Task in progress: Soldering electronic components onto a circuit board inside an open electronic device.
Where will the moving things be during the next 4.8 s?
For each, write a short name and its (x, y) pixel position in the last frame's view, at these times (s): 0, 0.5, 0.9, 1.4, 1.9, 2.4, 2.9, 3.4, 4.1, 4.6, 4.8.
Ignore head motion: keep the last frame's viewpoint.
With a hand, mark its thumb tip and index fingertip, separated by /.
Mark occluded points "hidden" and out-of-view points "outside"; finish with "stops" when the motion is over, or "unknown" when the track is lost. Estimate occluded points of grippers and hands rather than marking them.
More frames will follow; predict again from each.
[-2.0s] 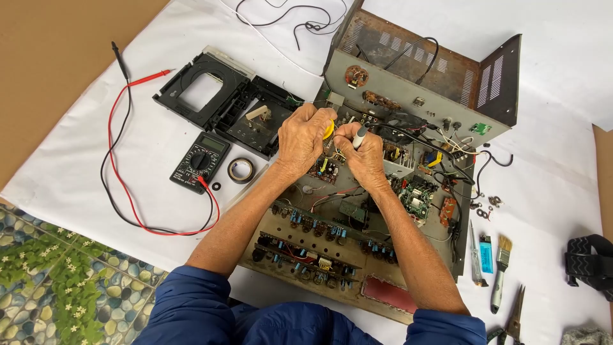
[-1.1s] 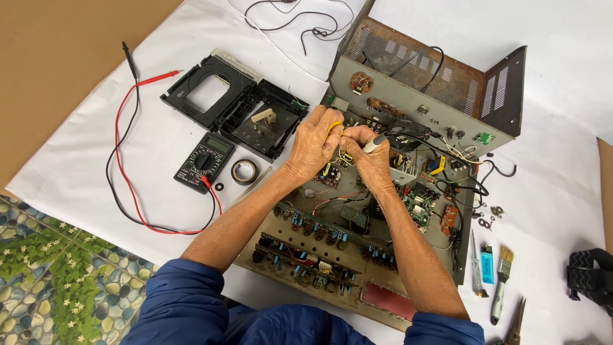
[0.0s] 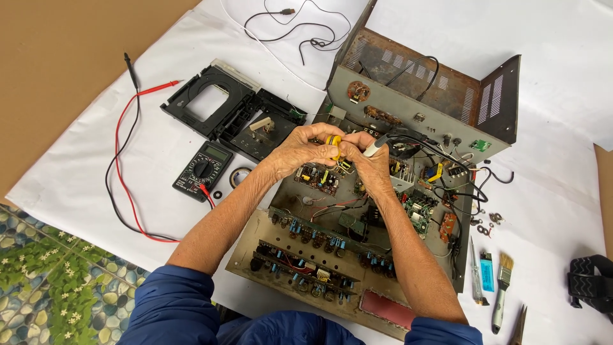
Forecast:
white-handled soldering iron: (372, 149) (374, 144) (382, 143) (381, 139) (382, 140) (384, 139) (374, 141) (351, 144) (358, 139) (349, 142) (373, 133)
yellow solder wire spool: (334, 146) (323, 139) (323, 141) (326, 145) (327, 141) (329, 138) (336, 137) (319, 136) (319, 136) (321, 135) (318, 128)
left hand: (341, 150)/(343, 134) (333, 141)/(332, 128) (331, 147)/(332, 133) (332, 149)/(335, 139) (332, 145)/(333, 137) (329, 133)/(339, 124) (334, 133)/(345, 121) (319, 124)/(334, 124) (331, 135)/(333, 128) (334, 135)/(337, 132) (331, 129)/(332, 125)
right hand: (339, 143)/(340, 138) (351, 137)/(360, 154) (354, 155)/(364, 151) (356, 139)/(359, 137) (358, 137)/(360, 137) (368, 131)/(363, 129) (347, 139)/(349, 140) (337, 147)/(338, 149) (336, 154)/(338, 156) (332, 153)/(335, 155) (359, 137)/(355, 143)

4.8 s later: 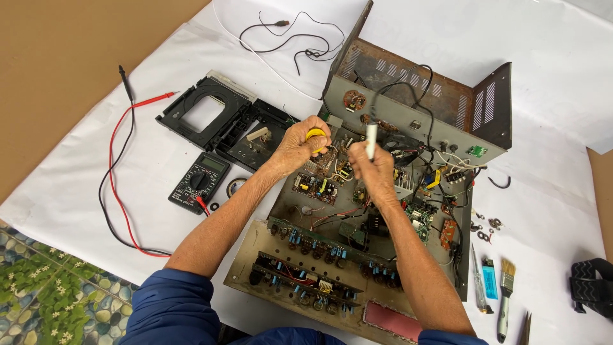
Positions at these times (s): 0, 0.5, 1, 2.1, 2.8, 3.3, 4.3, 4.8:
white-handled soldering iron: (371, 142) (414, 142) (375, 152) (376, 153) (376, 153) (369, 157) (375, 155) (367, 161)
yellow solder wire spool: (315, 138) (323, 141) (323, 141) (327, 144) (328, 143) (328, 149) stops
left hand: (328, 139)/(330, 135) (332, 143)/(334, 142) (331, 144)/(334, 144) (327, 148)/(330, 148) (329, 148)/(332, 147) (327, 148)/(329, 148) (326, 155)/(333, 146) (326, 155)/(331, 146)
right hand: (356, 146)/(353, 152) (393, 134)/(383, 138) (353, 150)/(357, 145) (355, 149)/(359, 148) (355, 148)/(359, 147) (349, 152)/(354, 150) (349, 155)/(356, 149) (343, 161)/(347, 155)

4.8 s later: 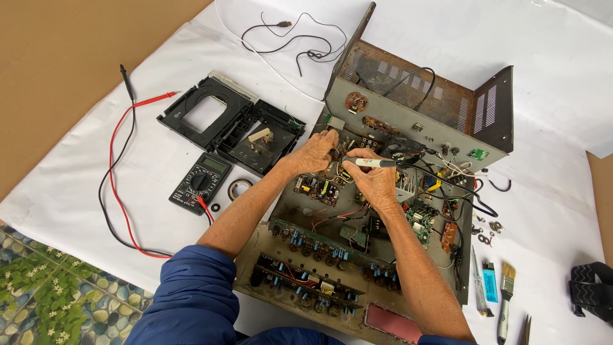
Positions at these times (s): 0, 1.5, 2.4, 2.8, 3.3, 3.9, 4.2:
white-handled soldering iron: (368, 163) (362, 175) stops
left hand: (327, 156)/(332, 148) (336, 137)/(332, 149) (326, 156)/(330, 150) stops

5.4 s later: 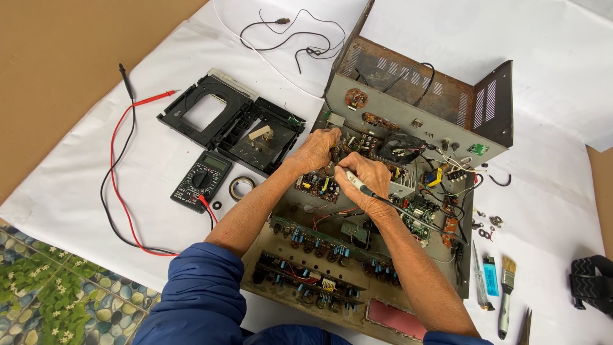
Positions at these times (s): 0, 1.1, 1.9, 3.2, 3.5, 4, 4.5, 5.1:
white-handled soldering iron: (354, 180) (340, 190) (345, 187) (364, 175) (367, 174) (365, 176) (364, 177) (349, 188)
left hand: (326, 154)/(331, 146) (333, 146)/(334, 144) (336, 141)/(336, 140) (326, 152)/(329, 147) (326, 150)/(330, 143) (318, 153)/(331, 143) (326, 153)/(331, 144) (327, 152)/(330, 145)
right hand: (333, 170)/(340, 167) (329, 181)/(334, 178) (331, 177)/(335, 174) (347, 163)/(346, 159) (348, 161)/(348, 159) (349, 165)/(348, 166) (342, 165)/(345, 163) (325, 170)/(333, 167)

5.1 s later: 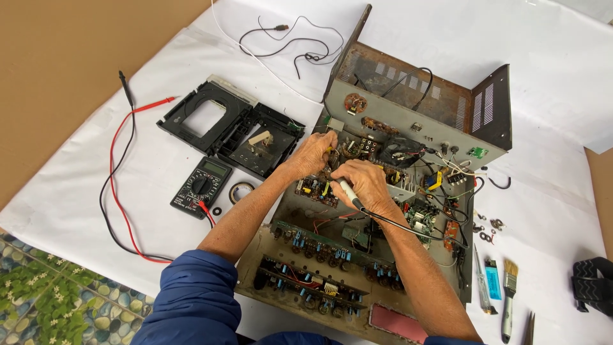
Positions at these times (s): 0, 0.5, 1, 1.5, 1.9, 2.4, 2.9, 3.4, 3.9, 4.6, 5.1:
white-handled soldering iron: (349, 191) (363, 179) (367, 177) (359, 183) (353, 187) (354, 176) (364, 172) (363, 172) (362, 175) stops
right hand: (324, 174)/(333, 170) (341, 170)/(341, 166) (347, 165)/(344, 163) (340, 173)/(341, 171) (334, 177)/(336, 174) (339, 169)/(340, 168) (347, 165)/(345, 163) (346, 164)/(343, 162) (345, 165)/(343, 165) stops

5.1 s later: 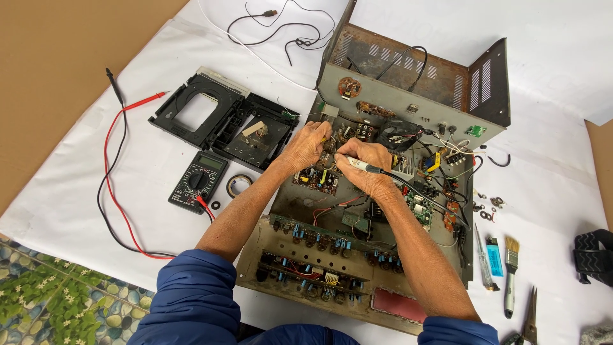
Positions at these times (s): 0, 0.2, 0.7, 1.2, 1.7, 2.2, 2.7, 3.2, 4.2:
white-handled soldering iron: (357, 164) (357, 164) (348, 175) (357, 167) (358, 165) (349, 174) (351, 173) (358, 167) (359, 165)
right hand: (342, 154)/(340, 155) (341, 155)/(340, 155) (329, 159)/(338, 162) (336, 161)/(338, 155) (338, 157)/(340, 154) (331, 166)/(335, 162) (332, 166)/(335, 160) (337, 160)/(339, 156) (341, 155)/(341, 154)

